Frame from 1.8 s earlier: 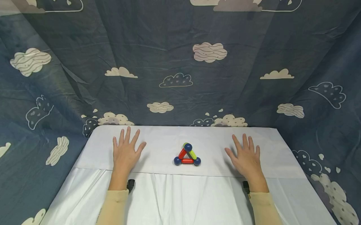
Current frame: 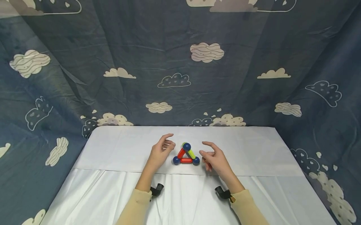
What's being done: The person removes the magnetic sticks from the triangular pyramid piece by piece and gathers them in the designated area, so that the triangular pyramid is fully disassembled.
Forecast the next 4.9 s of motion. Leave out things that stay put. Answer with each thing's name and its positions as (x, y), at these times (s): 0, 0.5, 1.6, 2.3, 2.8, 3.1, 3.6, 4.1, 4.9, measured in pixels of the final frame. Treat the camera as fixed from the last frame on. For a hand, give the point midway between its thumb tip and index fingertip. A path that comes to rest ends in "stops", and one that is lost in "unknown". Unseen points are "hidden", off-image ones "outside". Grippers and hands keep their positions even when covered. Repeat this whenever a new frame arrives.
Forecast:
dark blue magnetic ball: (187, 147) (188, 147) (183, 147) (167, 144) (165, 150) (166, 151) (170, 153) (180, 158) (184, 162)
dark blue magnetic ball: (177, 161) (177, 161) (177, 161) (175, 162) (178, 164) (179, 164) (184, 165) (195, 171) (201, 174)
lime green magnetic ball: (183, 145) (183, 145) hidden (183, 146) (183, 147) (184, 148) (188, 148) (197, 152) (201, 157)
red magnetic stick: (181, 154) hidden hidden (171, 153) (171, 157) (172, 158) (176, 159) (188, 165) (192, 168)
light blue magnetic stick: hidden hidden hidden (176, 145) (174, 148) (175, 149) (179, 151) (189, 155) (193, 158)
red magnetic stick: hidden hidden hidden (179, 154) (181, 155) (182, 156) (185, 157) (197, 161) (200, 167)
red magnetic stick: (186, 161) (186, 161) (186, 161) (185, 161) (187, 162) (188, 163) (193, 163) (204, 168) (207, 172)
light blue magnetic stick: hidden hidden (188, 152) (188, 153) (189, 153) (191, 154) (194, 155) (202, 157) hidden
lime green magnetic stick: (191, 154) (192, 154) (192, 152) (203, 159) (206, 163) (208, 164) (211, 164) (218, 166) (230, 169)
left hand: (179, 138) (192, 146) (191, 146) (175, 142) (171, 147) (172, 149) (176, 151) (186, 157) (194, 163)
right hand: (206, 146) (194, 152) (195, 152) (210, 158) (214, 164) (214, 166) (215, 157) (207, 151) (198, 157)

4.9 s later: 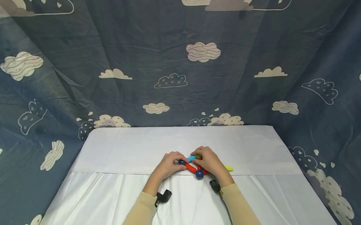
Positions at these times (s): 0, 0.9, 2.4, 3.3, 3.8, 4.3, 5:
dark blue magnetic ball: (182, 162) (182, 164) (181, 164) (181, 162) (178, 159) (161, 145) (149, 143)
dark blue magnetic ball: (199, 174) (200, 174) (202, 170) (201, 166) stops
lime green magnetic ball: (199, 157) (200, 155) (201, 153) (200, 149) stops
light blue magnetic stick: (191, 159) (192, 157) (192, 155) (192, 152) stops
red magnetic stick: (199, 167) (200, 166) (201, 161) (201, 157) stops
lime green magnetic stick: (228, 168) (229, 169) (228, 167) (227, 161) stops
left hand: (193, 164) (193, 166) (193, 166) (190, 162) (186, 157) (169, 144) (154, 142)
right hand: (197, 157) (198, 156) (200, 169) (200, 165) stops

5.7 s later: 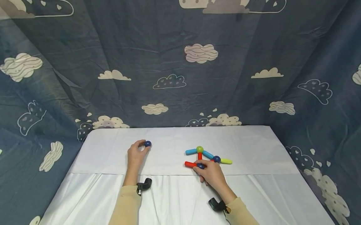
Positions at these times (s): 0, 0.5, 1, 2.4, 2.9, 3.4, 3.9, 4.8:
dark blue magnetic ball: (201, 166) (201, 166) (200, 166) (200, 163) (203, 161) (203, 161) (203, 162) (201, 180)
dark blue magnetic ball: (217, 159) (217, 159) (217, 159) (219, 163) (224, 164) (223, 165) (223, 164) (219, 168)
lime green magnetic ball: (200, 149) (200, 149) (199, 149) (207, 148) (213, 148) (213, 148) (213, 148) (200, 160)
red magnetic stick: (191, 164) (190, 164) (190, 164) (187, 164) (179, 151) (176, 144) stops
light blue magnetic stick: (191, 151) (191, 152) (191, 152) (198, 147) (204, 146) (204, 146) (204, 146) (191, 163)
red magnetic stick: (200, 157) (200, 157) (200, 157) (204, 154) (209, 154) (209, 153) (209, 153) (200, 170)
red magnetic stick: hidden hidden hidden (205, 163) hidden hidden hidden (208, 177)
light blue magnetic stick: (208, 154) (208, 154) (208, 154) (212, 155) (217, 156) (217, 156) (217, 156) (209, 165)
lime green magnetic stick: (226, 161) (226, 161) (226, 161) (229, 169) (232, 172) (232, 172) (232, 172) (229, 172)
left hand: (153, 143) (151, 143) (156, 140) (190, 163) (182, 150) (179, 144) (179, 144) (193, 163)

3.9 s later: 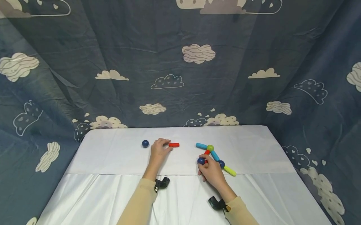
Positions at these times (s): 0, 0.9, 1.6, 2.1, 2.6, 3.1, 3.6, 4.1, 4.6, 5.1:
dark blue magnetic ball: (201, 161) (199, 180) (200, 181) (201, 184) (201, 184) (201, 184) (201, 184) (200, 184) (197, 186) (200, 183)
lime green magnetic ball: (210, 148) (198, 160) (198, 161) (197, 163) (197, 163) (197, 163) (197, 163) (197, 163) (190, 165) (188, 164)
light blue magnetic stick: (201, 146) (189, 162) (189, 162) (185, 157) (174, 151) (174, 146) stops
red magnetic stick: (206, 153) (198, 169) (199, 171) (200, 173) (200, 173) (200, 173) (199, 173) (198, 173) (193, 175) (194, 173)
light blue magnetic stick: (215, 156) (207, 164) hidden hidden hidden hidden hidden hidden hidden (202, 162)
lime green magnetic stick: (230, 171) (226, 172) hidden hidden hidden hidden hidden hidden (223, 167) hidden
left hand: (177, 143) (191, 163) (191, 162) (188, 157) (176, 150) (175, 145) (175, 145) (187, 154) (196, 164) (194, 163)
right hand: (204, 160) (201, 173) (202, 160) (202, 162) (202, 161) (202, 161) (202, 161) (202, 160) (197, 164) (204, 162)

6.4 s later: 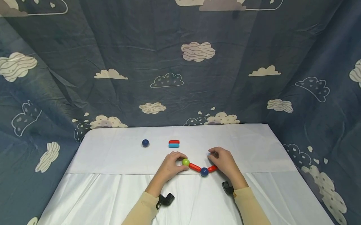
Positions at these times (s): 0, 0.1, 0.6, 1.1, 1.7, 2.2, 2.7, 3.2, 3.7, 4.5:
lime green magnetic ball: (186, 162) (186, 162) (185, 162) (186, 162) (182, 156) (140, 138) (135, 142) stops
left hand: (193, 162) (193, 162) (193, 162) (193, 162) (188, 154) (148, 137) (141, 141) (143, 141) unknown
right hand: (212, 154) (208, 154) (195, 165) stops

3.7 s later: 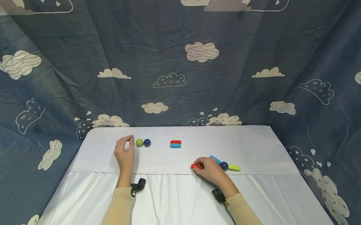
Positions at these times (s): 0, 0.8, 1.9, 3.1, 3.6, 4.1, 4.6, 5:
dark blue magnetic ball: (224, 166) (222, 165) (211, 153) (216, 154) stops
red magnetic stick: (196, 167) (194, 168) (187, 163) (177, 152) (175, 151) stops
light blue magnetic stick: (215, 159) (213, 159) (203, 149) (208, 149) stops
lime green magnetic stick: (234, 168) (232, 167) (221, 154) (225, 157) stops
right hand: (198, 167) (197, 167) (199, 161) (201, 158) (201, 158) (202, 158) (207, 157) (208, 159)

